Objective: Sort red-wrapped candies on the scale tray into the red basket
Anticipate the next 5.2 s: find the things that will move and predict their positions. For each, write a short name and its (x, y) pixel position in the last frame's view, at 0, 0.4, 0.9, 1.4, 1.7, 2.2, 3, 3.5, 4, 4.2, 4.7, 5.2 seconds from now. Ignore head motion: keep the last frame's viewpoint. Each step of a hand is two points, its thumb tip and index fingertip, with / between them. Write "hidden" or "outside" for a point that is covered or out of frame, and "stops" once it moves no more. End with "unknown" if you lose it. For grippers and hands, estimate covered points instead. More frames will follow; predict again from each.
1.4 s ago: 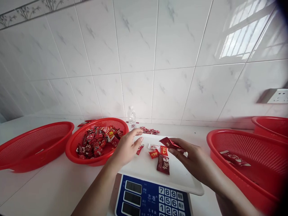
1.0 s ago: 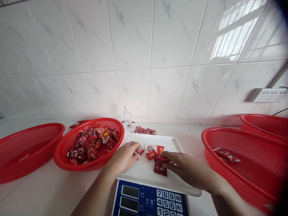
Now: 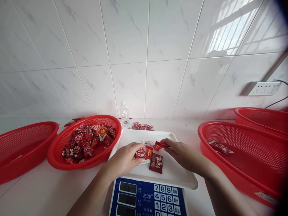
large red snack packet: (162, 145) (160, 147) (153, 160) (160, 167) (161, 156) (157, 149) (161, 152) (155, 154) (168, 143) (170, 142) (175, 141) (176, 140)
left hand: (145, 159)/(148, 147) (144, 158)/(147, 147) (142, 156)/(147, 147) (144, 157)/(147, 148) (144, 157)/(147, 148) (144, 158)/(149, 148) (145, 156)/(149, 147) (154, 156)/(155, 159) (113, 134)/(113, 137) (94, 152)/(92, 149) (101, 158)/(104, 157) (111, 130)/(111, 127)
right hand: (164, 146)/(161, 147) (163, 150)/(158, 151) (153, 164)/(147, 166) (160, 170)/(154, 172) (162, 158)/(155, 160) (160, 150)/(156, 151) (162, 154)/(155, 155) (156, 160)/(157, 162) (168, 150)/(175, 157) (172, 150)/(173, 154) (177, 149)/(178, 153) (178, 147)/(181, 152)

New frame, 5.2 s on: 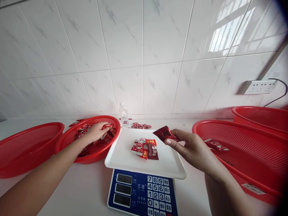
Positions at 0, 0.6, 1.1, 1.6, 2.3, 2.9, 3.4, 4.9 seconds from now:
large red snack packet: (164, 134) (162, 135) (161, 135) (159, 136) (117, 128) hidden hidden (157, 139)
dark maroon candy packet: (153, 152) (153, 152) (153, 152) (153, 152) (153, 153) (153, 154) (156, 154) (159, 156)
small red patterned candy: hidden (132, 135) (145, 146) (144, 141) (144, 141) (144, 141) (151, 144) hidden
left hand: (111, 128)/(111, 126) (131, 137)/(137, 133) (147, 160)/(148, 139) (143, 139)/(143, 125) (106, 120)/(115, 118) (134, 136)/(139, 134) (134, 138)/(139, 138) (140, 140)/(138, 132)
right hand: (164, 139)/(169, 145) (162, 140)/(166, 145) (161, 139)/(167, 146) (158, 139)/(162, 145) (146, 163)/(135, 152) (152, 158)/(141, 149) (161, 150)/(148, 141) (163, 131)/(158, 131)

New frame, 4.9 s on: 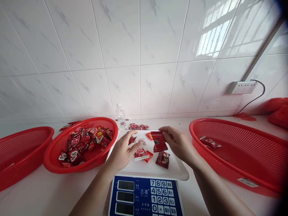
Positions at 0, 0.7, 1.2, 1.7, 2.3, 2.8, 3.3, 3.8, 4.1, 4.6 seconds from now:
large red snack packet: (159, 141) (133, 142) (117, 139) (118, 139) (110, 142) (110, 143) (109, 147) (137, 147) (145, 156) (161, 171)
dark maroon candy packet: (163, 160) (163, 160) (159, 154) (149, 153) (157, 152) (162, 155) stops
left hand: (142, 144)/(139, 134) (141, 143)/(140, 134) (118, 129)/(119, 133) (120, 132)/(122, 135) (111, 131)/(115, 134) (115, 135)/(118, 132) (107, 137)/(116, 132) (142, 143)/(144, 140) (155, 160)/(156, 149) (167, 175)/(170, 158)
right hand: (164, 132)/(159, 132) (157, 147)/(153, 143) (159, 158)/(151, 154) (152, 154)/(145, 156) (156, 153)/(150, 146) (187, 174)/(184, 164) (189, 173)/(184, 165) (192, 173)/(186, 166) (190, 177)/(185, 167) (163, 182)/(160, 165)

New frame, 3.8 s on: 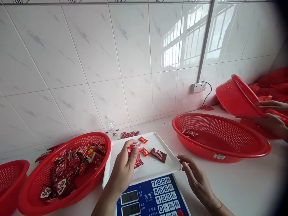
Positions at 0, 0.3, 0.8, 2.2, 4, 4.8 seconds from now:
large red snack packet: (134, 152) (143, 159) (158, 167) (171, 155) (163, 175) (119, 144)
red and white KitKat packet: (139, 164) (139, 164) (139, 164) (139, 164) (139, 164) (147, 164)
dark maroon candy packet: (158, 155) (158, 155) (158, 155) (158, 155) (158, 155) (152, 160)
small red and gold candy: (124, 163) (124, 163) (124, 163) (137, 151) (131, 162) (131, 162)
left hand: (137, 147)/(139, 144) (151, 160)/(151, 150) (163, 169)/(163, 153) (138, 151)/(131, 133) (173, 186)/(165, 151) (120, 141)/(119, 135)
right hand: (183, 163)/(177, 159) (182, 166)/(177, 160) (161, 176)/(157, 163) (175, 157)/(169, 153) (174, 180)/(163, 168) (154, 169)/(137, 157)

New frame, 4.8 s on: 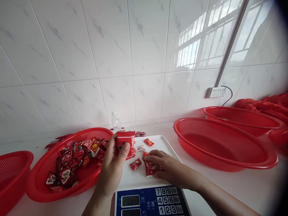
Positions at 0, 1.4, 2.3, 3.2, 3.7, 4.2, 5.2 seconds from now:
large red snack packet: (126, 145) (129, 144) (127, 144) (144, 163) (144, 165) (144, 165) (164, 138)
small red and gold candy: (135, 164) (135, 164) (135, 164) hidden hidden hidden (133, 157)
left hand: (128, 142)/(127, 135) (133, 141)/(130, 135) (130, 142)/(125, 132) (148, 168)/(147, 148) (149, 166)/(145, 146) (150, 170)/(145, 148) (137, 167)/(134, 151)
right hand: (160, 175)/(143, 160) (161, 147)/(158, 134) (133, 171)/(128, 152) outside unknown

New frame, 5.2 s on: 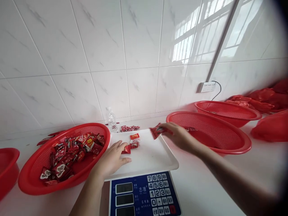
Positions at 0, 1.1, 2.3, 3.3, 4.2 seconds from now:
small red and gold candy: (126, 149) (126, 153) (138, 144) (167, 114) (174, 116)
left hand: (130, 158)/(128, 144) (125, 156)/(127, 153) (138, 148)/(138, 135) (108, 136)/(108, 135) unknown
right hand: (163, 131)/(156, 128) (137, 141)/(135, 142) (145, 140)/(143, 139) (172, 116)/(167, 121) (178, 119)/(174, 122)

